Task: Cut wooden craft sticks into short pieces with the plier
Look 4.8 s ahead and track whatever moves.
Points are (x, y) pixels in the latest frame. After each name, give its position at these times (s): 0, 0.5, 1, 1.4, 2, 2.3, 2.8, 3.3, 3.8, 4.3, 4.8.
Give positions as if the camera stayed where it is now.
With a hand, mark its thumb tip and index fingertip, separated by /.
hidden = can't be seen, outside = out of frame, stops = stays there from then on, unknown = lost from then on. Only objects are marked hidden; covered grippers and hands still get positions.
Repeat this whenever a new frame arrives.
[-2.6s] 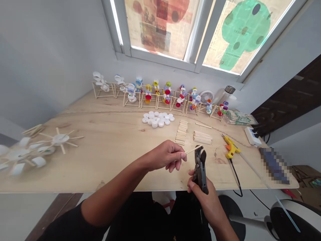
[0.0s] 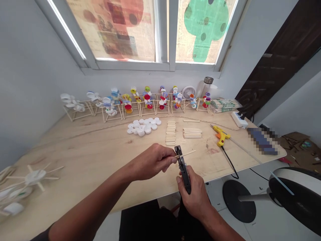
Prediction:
black cutting pliers: (183, 168) (180, 168) (176, 164) (175, 163) (176, 161) stops
wooden craft stick: (185, 154) (183, 153) (178, 150) (176, 148) (174, 148) (171, 150) (167, 151) (167, 150) (167, 149) (170, 148) (172, 148)
left hand: (177, 160)/(170, 172) (175, 158)/(169, 169) (170, 154)/(165, 163) (170, 151)/(167, 159) (170, 150)/(167, 160) (167, 152)/(168, 161) (164, 152)/(162, 160) (156, 146)/(158, 152) (165, 152)/(164, 155) stops
right hand: (179, 178)/(179, 178) (179, 178)/(179, 176) (176, 174)/(177, 174) (175, 174)/(176, 174) (175, 172)/(177, 173) (174, 174)/(175, 175) (174, 173)/(174, 175) (174, 172)/(174, 175) stops

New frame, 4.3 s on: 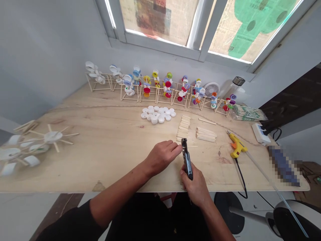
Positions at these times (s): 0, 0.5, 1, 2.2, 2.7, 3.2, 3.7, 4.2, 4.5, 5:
black cutting pliers: (187, 159) (186, 161) (185, 161) (187, 160) (188, 161) (189, 164) (189, 169) (189, 171) (188, 171) (187, 168)
wooden craft stick: (185, 148) (186, 148) (186, 148) (183, 150) (185, 150) (188, 151) (189, 155) (193, 159) (193, 158) (191, 154)
left hand: (178, 150)/(178, 152) (177, 150)/(178, 154) (176, 150)/(178, 153) (179, 153)/(180, 153) (177, 150)/(177, 150) (177, 155)/(176, 159) (183, 158)/(180, 168) (185, 161)/(180, 173) (184, 161)/(180, 171) (183, 157)/(179, 166)
right hand: (183, 171)/(182, 173) (182, 172)/(181, 173) (182, 171)/(182, 174) (182, 174)/(181, 174) (182, 175)/(181, 172) (185, 178)/(184, 174) (184, 184)/(183, 180) (186, 183)/(186, 181) (186, 182)/(187, 182) (185, 178)/(187, 180)

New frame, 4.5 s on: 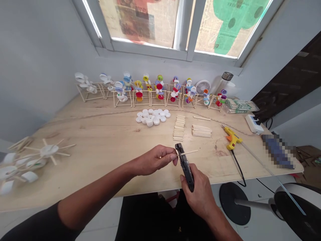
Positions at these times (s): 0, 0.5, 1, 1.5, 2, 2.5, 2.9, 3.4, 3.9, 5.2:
black cutting pliers: (185, 167) (184, 164) (183, 159) (181, 158) (182, 159) (183, 167) (183, 166) (182, 163) (179, 159) (198, 158)
wooden craft stick: (187, 153) (187, 148) (184, 143) (182, 138) (182, 142) (185, 155) (187, 153) (186, 144) (174, 141) (185, 142)
left hand: (178, 157)/(176, 167) (178, 153)/(175, 163) (172, 151)/(174, 151) (171, 147)/(174, 148) (171, 151)/(173, 152) (177, 158)/(178, 166) (177, 156)/(178, 165) (176, 153)/(175, 158) (171, 148)/(172, 153) (176, 147)/(178, 148)
right hand: (184, 177)/(184, 177) (183, 174)/(185, 176) (182, 169)/(183, 170) (180, 167)/(182, 169) (180, 171)/(180, 169) (181, 178)/(181, 175) (181, 176)/(182, 176) (181, 172)/(182, 174) (180, 168)/(181, 170) (191, 165)/(189, 166)

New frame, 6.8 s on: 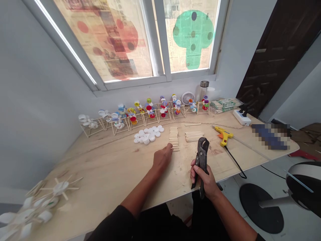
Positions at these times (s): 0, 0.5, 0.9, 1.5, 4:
wooden craft stick: hidden hidden (195, 141) (191, 162) (195, 167)
left hand: (172, 151)/(172, 150) (187, 145)/(188, 143) (189, 144)/(191, 143) (188, 170)/(188, 173) (170, 197)/(172, 187)

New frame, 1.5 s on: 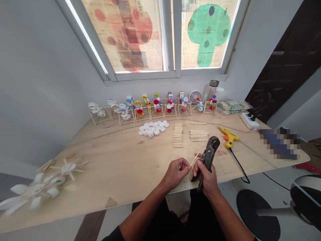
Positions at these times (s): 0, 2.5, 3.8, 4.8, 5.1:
black cutting pliers: (208, 157) (210, 159) (196, 153) (193, 149) (193, 149)
wooden craft stick: (194, 159) (197, 165) (184, 161) (183, 157) (183, 156)
left hand: (191, 167)/(189, 170) (176, 189)/(178, 179) (178, 157)/(179, 162) (183, 160)/(184, 171) (184, 160)/(184, 171)
right hand: (198, 161)/(197, 157) (199, 163)/(197, 160) (186, 157)/(187, 161) (184, 153)/(185, 160) (183, 154)/(185, 160)

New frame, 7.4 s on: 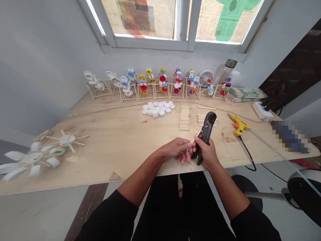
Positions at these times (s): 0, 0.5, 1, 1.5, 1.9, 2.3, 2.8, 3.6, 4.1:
black cutting pliers: (206, 133) (206, 134) (207, 134) (208, 148) (204, 154) (201, 157) (198, 157) (196, 160) (196, 160)
wooden craft stick: (194, 139) (194, 140) (192, 135) (184, 132) (187, 135) (194, 140) (195, 142) (197, 145) (199, 146)
left hand: (195, 143)/(193, 154) (196, 143)/(193, 154) (192, 143)/(189, 152) (181, 141)/(180, 151) (183, 146)/(180, 157) (186, 149)/(182, 160) (185, 149)/(179, 159) (189, 151)/(179, 161) (190, 153)/(180, 162)
right hand: (195, 137)/(195, 144) (195, 137)/(196, 144) (197, 138)/(196, 135) (199, 155)/(198, 153) (200, 167)/(197, 161) (198, 171)/(196, 166) (194, 172)/(192, 166) (193, 172)/(192, 167) (195, 172)/(196, 171)

